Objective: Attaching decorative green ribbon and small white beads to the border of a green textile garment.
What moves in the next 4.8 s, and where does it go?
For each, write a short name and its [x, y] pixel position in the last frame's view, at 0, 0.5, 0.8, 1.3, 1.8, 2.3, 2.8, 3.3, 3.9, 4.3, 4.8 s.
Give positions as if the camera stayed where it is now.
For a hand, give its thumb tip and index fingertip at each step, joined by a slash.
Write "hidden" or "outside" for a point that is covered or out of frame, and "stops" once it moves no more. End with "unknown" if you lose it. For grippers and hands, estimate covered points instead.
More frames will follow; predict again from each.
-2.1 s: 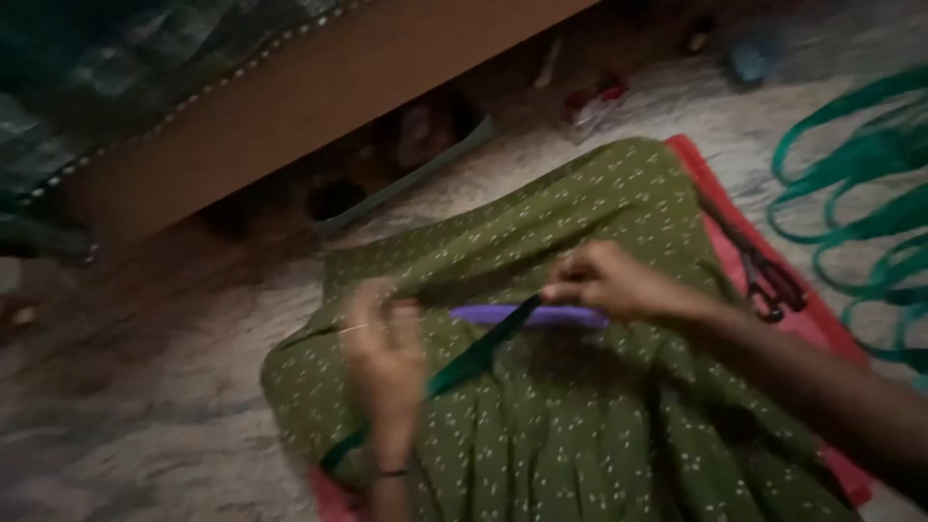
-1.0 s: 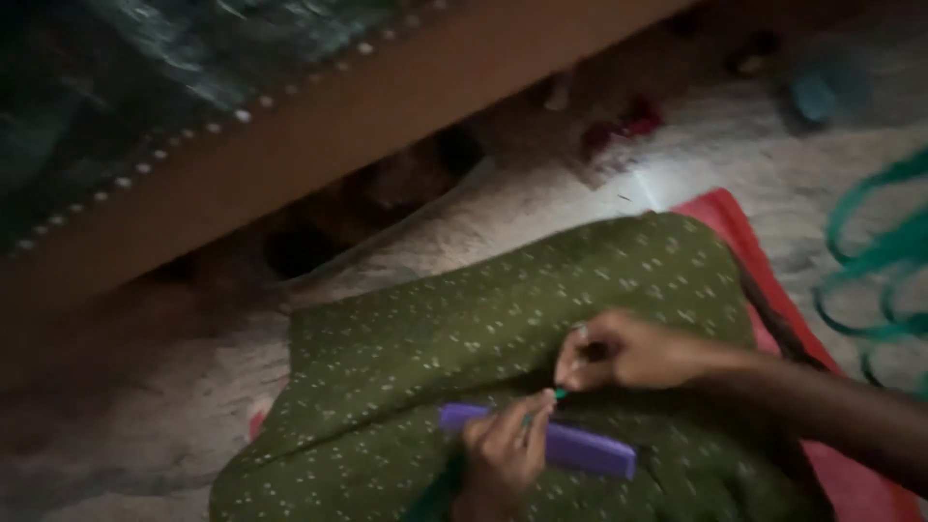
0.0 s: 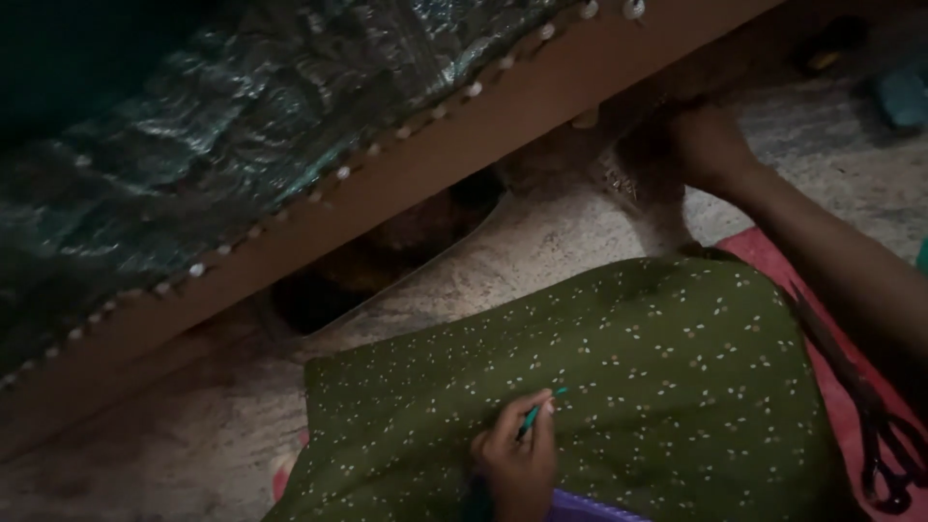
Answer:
green silk thread bundle: [529, 418] [532, 416] [536, 415] [541, 402] [528, 402] [525, 397] [529, 398] [525, 395] [520, 419] outside outside
sewing needle: hidden hidden hidden hidden hidden hidden hidden hidden hidden [588, 393] [597, 417]
dark red thread spool: [645, 148] [737, 96] [720, 93] [730, 85] [753, 100] [808, 113] stops
left hand: [545, 405]/[542, 393] [547, 400]/[542, 390] [551, 400]/[548, 392] [554, 391]/[550, 379] [543, 387]/[539, 379] [538, 382]/[535, 374] [545, 383]/[543, 375] [541, 384]/[539, 375] [547, 395]/[549, 384] [546, 412]/[551, 394] [566, 433]/[567, 419]
right hand: [675, 157]/[684, 147] [726, 115]/[725, 107] [738, 104]/[733, 89] [716, 126]/[719, 113] [767, 122]/[778, 109] [820, 190]/[810, 161] [683, 133]/[686, 129] [674, 106]/[703, 84] [636, 352]/[612, 330] [619, 398]/[622, 405] [629, 416]/[637, 428]

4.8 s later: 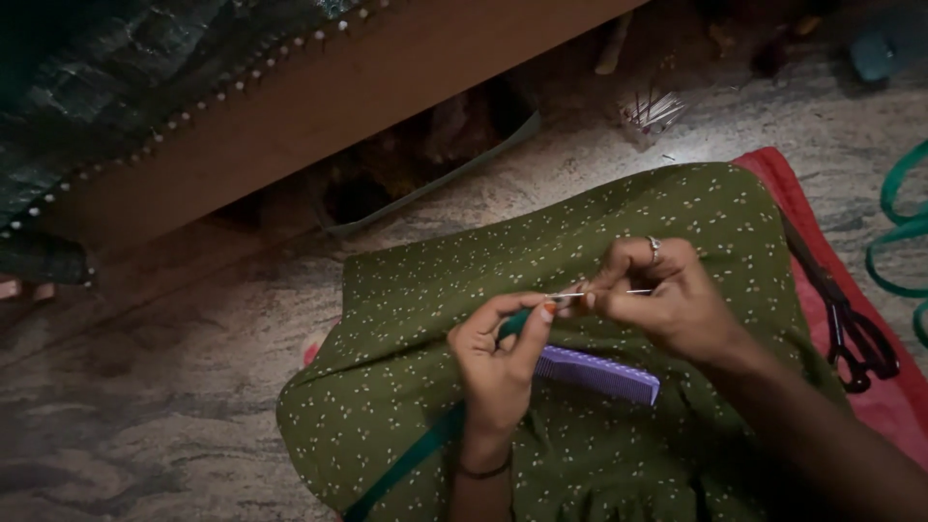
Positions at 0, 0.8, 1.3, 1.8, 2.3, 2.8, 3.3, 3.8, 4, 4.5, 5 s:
green silk thread bundle: [420, 451] [431, 447] [432, 447] [421, 450] [406, 467] [424, 450] [415, 452] [407, 463] [410, 454] [407, 452] [415, 464]
sewing needle: [571, 296] [545, 291] [534, 292] hidden hidden hidden [576, 264] [552, 312] [559, 319] [576, 334] [566, 312]
left hand: [544, 308]/[546, 298] [518, 299]/[522, 291] [504, 291]/[516, 285] [532, 286]/[538, 284] [522, 277]/[535, 275] [554, 288]/[555, 273] [544, 276]/[548, 271] [526, 264]/[533, 273] [474, 265]/[522, 270] [561, 302]/[550, 281] [541, 277]/[542, 277]
right hand: [598, 295]/[603, 303] [571, 298]/[572, 302] [554, 303]/[551, 306] [557, 290]/[536, 266] [553, 280]/[542, 271] [571, 282]/[560, 287] [570, 277]/[562, 269] [553, 268]/[557, 260] [551, 276]/[552, 266] [570, 282]/[559, 289] [562, 293]/[542, 274]

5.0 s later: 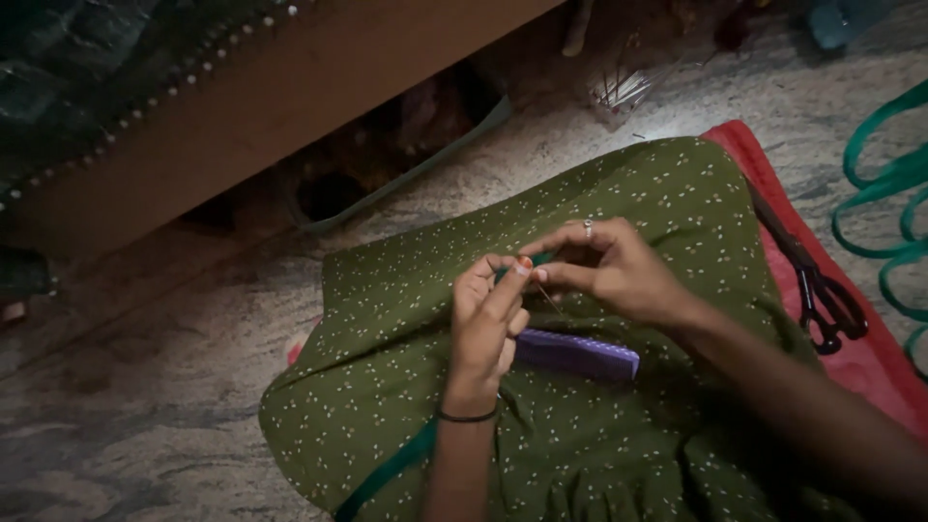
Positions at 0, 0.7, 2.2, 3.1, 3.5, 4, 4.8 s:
green silk thread bundle: [406, 457] [401, 464] [432, 424] [430, 403] [422, 418] [424, 420] [499, 186]
sewing needle: [547, 296] hidden [519, 269] [521, 255] [509, 274] [505, 279] [568, 36]
left hand: [521, 263]/[521, 263] [498, 248]/[524, 260] [506, 277]/[501, 269] [486, 294]/[480, 287] [474, 284]/[476, 268] [490, 284]/[489, 283] [473, 308]/[488, 305]
right hand: [541, 278]/[521, 260] [548, 260]/[539, 266] [531, 276]/[525, 273] [538, 261]/[533, 258] [526, 282]/[522, 271] [524, 286]/[520, 275] [590, 52]/[609, 38]

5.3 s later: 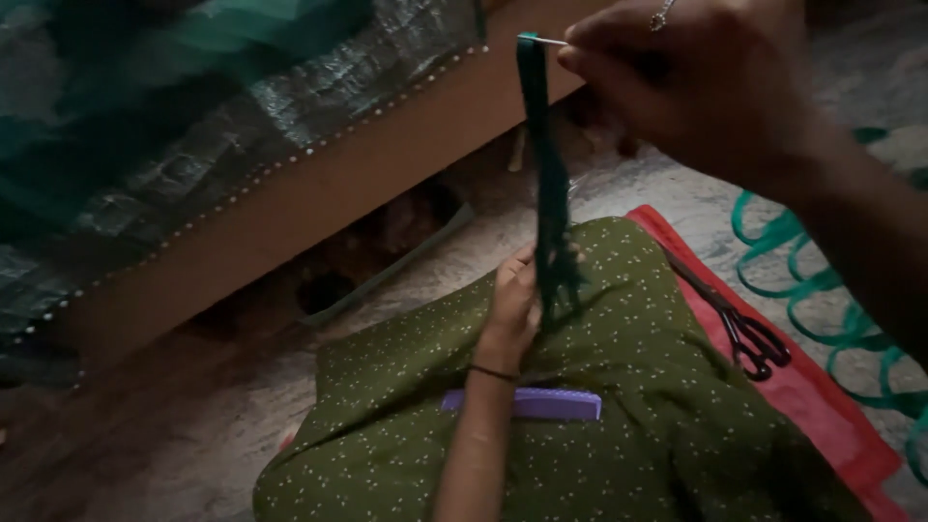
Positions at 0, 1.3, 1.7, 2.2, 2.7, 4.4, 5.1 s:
green silk thread bundle: [548, 174] [489, 306] [514, 286] [665, 158] [587, 279] [555, 300] [554, 308]
purple plastic comb: [529, 403] [529, 403] [529, 403] [510, 465] [637, 224] [624, 221] [605, 216]
sewing needle: [552, 42] [380, 230] [482, 167] [618, 83] hidden [472, 332] [465, 339]
left hand: [545, 249]/[560, 240] [404, 251]/[415, 225] [491, 194]/[510, 180] [623, 122]/[649, 108] [538, 310]/[553, 303] [470, 341]/[468, 328] [461, 345]/[459, 337]
right hand: [576, 65]/[571, 54] [624, 190]/[633, 191] [596, 320]/[586, 304] [541, 472]/[537, 463] [677, 269]/[676, 265] [671, 274]/[668, 257] [642, 272]/[636, 246]

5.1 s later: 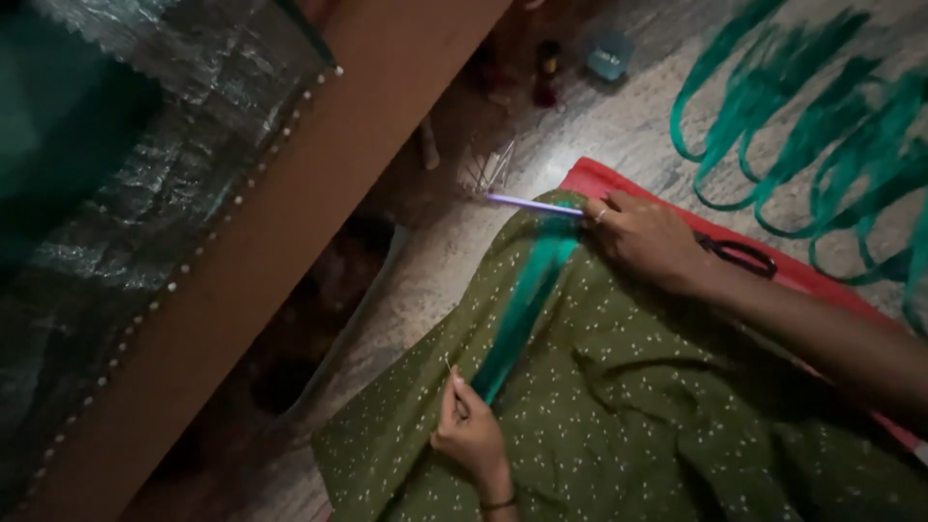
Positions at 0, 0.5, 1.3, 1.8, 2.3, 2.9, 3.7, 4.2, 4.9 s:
green silk thread bundle: [528, 304] [526, 306] [529, 304] [563, 243] [644, 66] [549, 253] [537, 280] [550, 279] [577, 219]
purple plastic comb: [536, 206] [538, 197] [553, 193] [692, 163] [777, 151] [554, 264] [609, 179] [620, 318] [623, 353]
sewing needle: [454, 371] [457, 374] [456, 370] hidden hidden hidden [472, 341] [485, 290] [514, 185]
left hand: [452, 379]/[448, 371] [457, 380]/[452, 369] [463, 384]/[457, 375] [520, 201]/[528, 184] [568, 94]/[587, 87] [523, 306]/[521, 292] [478, 357]/[469, 341] [473, 332]/[476, 324] [489, 169]/[495, 163]
right hand: [596, 238]/[580, 216] [609, 240]/[565, 207] [613, 235]/[569, 203] [698, 192]/[701, 167] [754, 158]/[747, 161] [610, 297]/[572, 275] [631, 220]/[625, 198] [649, 327]/[639, 319] [507, 148]/[499, 153]

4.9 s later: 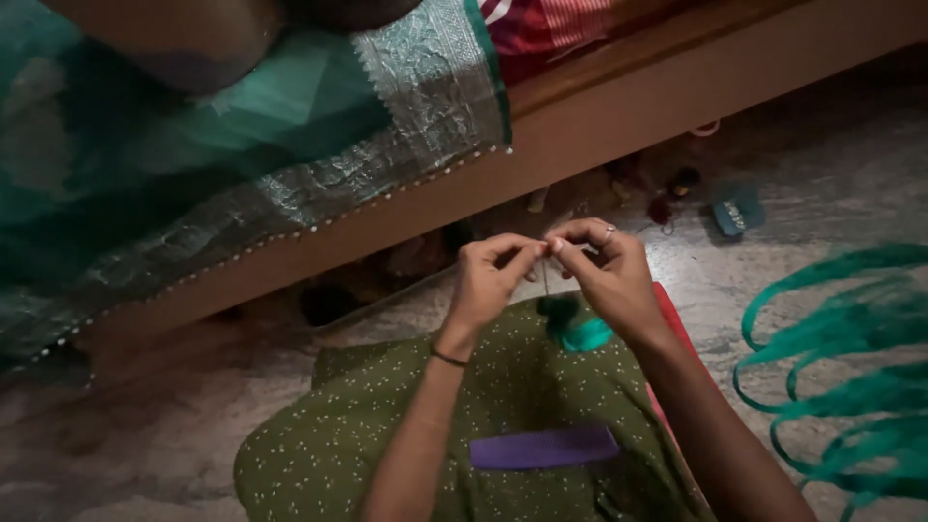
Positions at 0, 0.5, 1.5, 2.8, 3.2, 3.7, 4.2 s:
green silk thread bundle: [574, 328] [567, 321] [566, 315] hidden hidden hidden [539, 250]
sewing needle: [545, 273] [556, 245] [554, 245] [524, 202] stops
left hand: [535, 249]/[543, 248] [513, 188]/[519, 183] [505, 182]/[512, 177] [513, 222]/[514, 219] [514, 219]/[515, 217] [517, 218]/[516, 216] [521, 215]/[519, 210]
right hand: [557, 244]/[550, 243] [563, 237]/[563, 220] [564, 245]/[562, 234] [540, 210]/[533, 199] [539, 206]/[531, 198] [534, 206]/[530, 196] [542, 214]/[536, 189]

